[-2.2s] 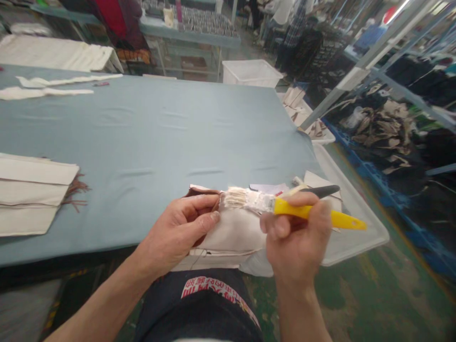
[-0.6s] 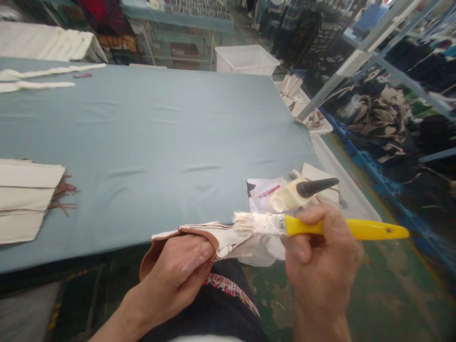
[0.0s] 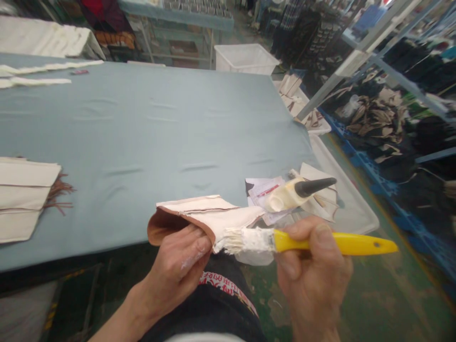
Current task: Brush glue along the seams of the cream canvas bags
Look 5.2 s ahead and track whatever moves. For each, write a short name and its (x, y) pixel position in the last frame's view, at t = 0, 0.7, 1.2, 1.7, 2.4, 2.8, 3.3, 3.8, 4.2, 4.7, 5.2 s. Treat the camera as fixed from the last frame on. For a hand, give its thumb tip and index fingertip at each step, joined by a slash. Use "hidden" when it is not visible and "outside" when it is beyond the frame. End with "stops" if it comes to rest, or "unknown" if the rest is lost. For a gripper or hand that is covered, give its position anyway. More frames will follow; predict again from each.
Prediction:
yellow-handled glue brush: (306, 241) (303, 223) (287, 228) (288, 234) (289, 243) (263, 211) (296, 208) (300, 180) (305, 187) (325, 253) (336, 264)
cream canvas bag with brown lining: (203, 221) (211, 222) (230, 261) (228, 265) (229, 262) (232, 254) (237, 239) (238, 225) (232, 238) (222, 233) (213, 234)
left hand: (204, 244)/(215, 259) (208, 228)/(204, 248) (221, 240)/(226, 234) (224, 238)/(225, 238) (225, 239)/(224, 238) (230, 238)/(232, 239) (227, 236)/(235, 240) (227, 247)/(224, 270) (222, 245)/(215, 265) (210, 246)/(208, 271) (206, 243)/(208, 272)
right hand: (307, 223)/(283, 245) (312, 207)/(292, 223) (283, 220)/(261, 225) unknown

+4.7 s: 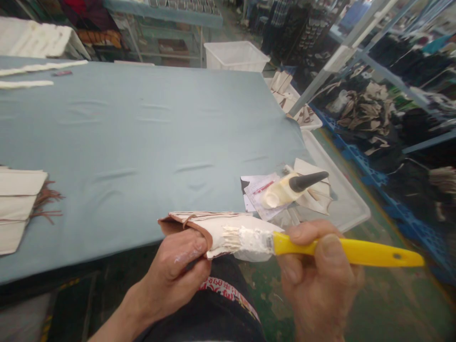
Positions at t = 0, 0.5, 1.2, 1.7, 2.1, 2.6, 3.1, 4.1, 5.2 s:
yellow-handled glue brush: (317, 247) (327, 257) (290, 248) (281, 237) (284, 228) (294, 225) (283, 233) (275, 246) (286, 212)
cream canvas bag with brown lining: (217, 233) (208, 235) (211, 225) (207, 223) (206, 221) (205, 219) (228, 256) (225, 257) (200, 225)
left hand: (205, 247)/(203, 273) (202, 244)/(204, 273) (205, 240)/(211, 263) (204, 238)/(212, 256) (207, 237)/(213, 255) (204, 228)/(203, 249) (221, 244)/(207, 266) (226, 247)/(221, 250) (196, 235)/(194, 257)
right hand: (323, 231)/(289, 244) (310, 238)/(284, 255) (296, 227)/(272, 248) (280, 218)/(260, 240) (284, 210)/(266, 231) (300, 209)/(280, 226) (282, 227)/(259, 231) (273, 239)/(253, 238) (295, 203)/(273, 209)

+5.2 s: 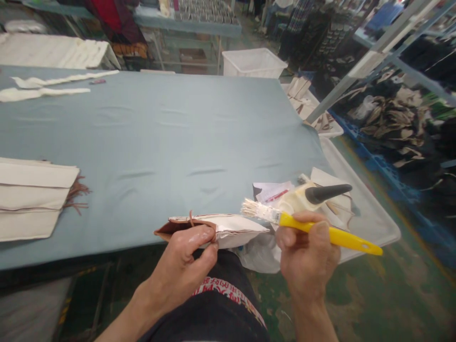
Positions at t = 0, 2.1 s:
yellow-handled glue brush: (308, 226) (142, 190)
cream canvas bag with brown lining: (215, 230) (157, 214)
left hand: (211, 239)/(208, 262) (131, 217)/(134, 218)
right hand: (319, 219)/(293, 222) (137, 175)/(148, 188)

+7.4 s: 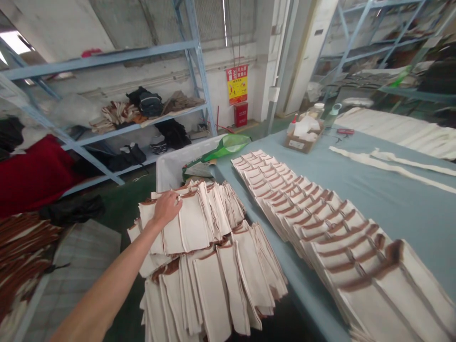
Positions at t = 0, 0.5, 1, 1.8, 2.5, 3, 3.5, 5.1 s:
cream canvas bag with brown lining: (178, 223) (176, 246) outside hidden hidden hidden hidden hidden
left hand: (184, 200)/(182, 194) (175, 230)/(172, 229) outside/(274, 341) unknown

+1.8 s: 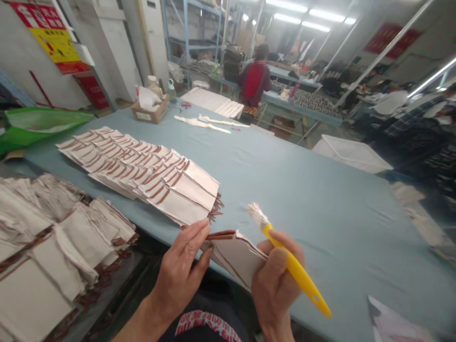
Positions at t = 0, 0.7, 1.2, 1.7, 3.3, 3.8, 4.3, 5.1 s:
yellow-handled glue brush: (286, 256) (244, 238) (238, 246) (232, 263) (222, 302) (258, 270) (270, 290) (233, 285)
cream canvas bag with brown lining: (235, 256) (198, 249) (190, 253) (185, 273) (195, 235) (209, 245) (200, 266) (200, 257)
left hand: (205, 245)/(210, 229) (180, 233)/(178, 232) (176, 240)/(177, 239) (174, 272)/(177, 295) (187, 252)/(194, 264) (196, 244)/(207, 249) (198, 255)/(207, 262) (206, 252)/(198, 261)
right hand: (276, 249)/(267, 235) (235, 231)/(234, 223) (228, 239)/(229, 229) (222, 258)/(219, 242) (213, 280)/(203, 281) (251, 253)/(233, 264) (241, 266)/(226, 271) (214, 268)/(207, 268)

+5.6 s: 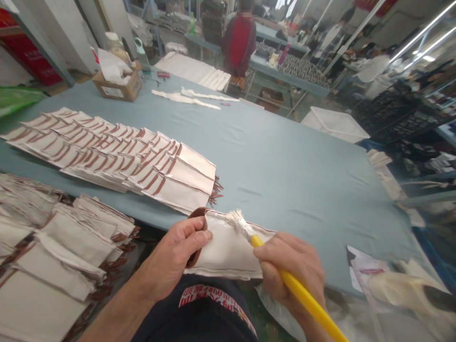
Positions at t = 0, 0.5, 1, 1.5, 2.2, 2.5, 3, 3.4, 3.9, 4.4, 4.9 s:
yellow-handled glue brush: (281, 271) (247, 274) (303, 237) (294, 272) (314, 263) (263, 221) (295, 203) (314, 233) (275, 293) (282, 259) (287, 232)
cream canvas bag with brown lining: (228, 247) (219, 234) (209, 216) (212, 222) (208, 225) (223, 240) (237, 234) (223, 251) (207, 228) (206, 229) (210, 234)
left hand: (223, 238)/(225, 235) (222, 235)/(219, 242) (204, 234)/(212, 248) (202, 244)/(212, 252) (202, 241)/(210, 255) (211, 237)/(213, 257) (212, 246)/(224, 249) (206, 249)/(215, 258) (206, 244)/(212, 254) (203, 239)/(214, 237) (203, 242)/(213, 244)
right hand: (261, 263)/(252, 262) (223, 271)/(215, 264) (284, 218)/(268, 227) (272, 253)/(253, 264) (298, 245)/(277, 248) (255, 219)/(249, 211) (295, 190)/(275, 197) (308, 215)/(284, 220) (246, 268)/(236, 270) unknown

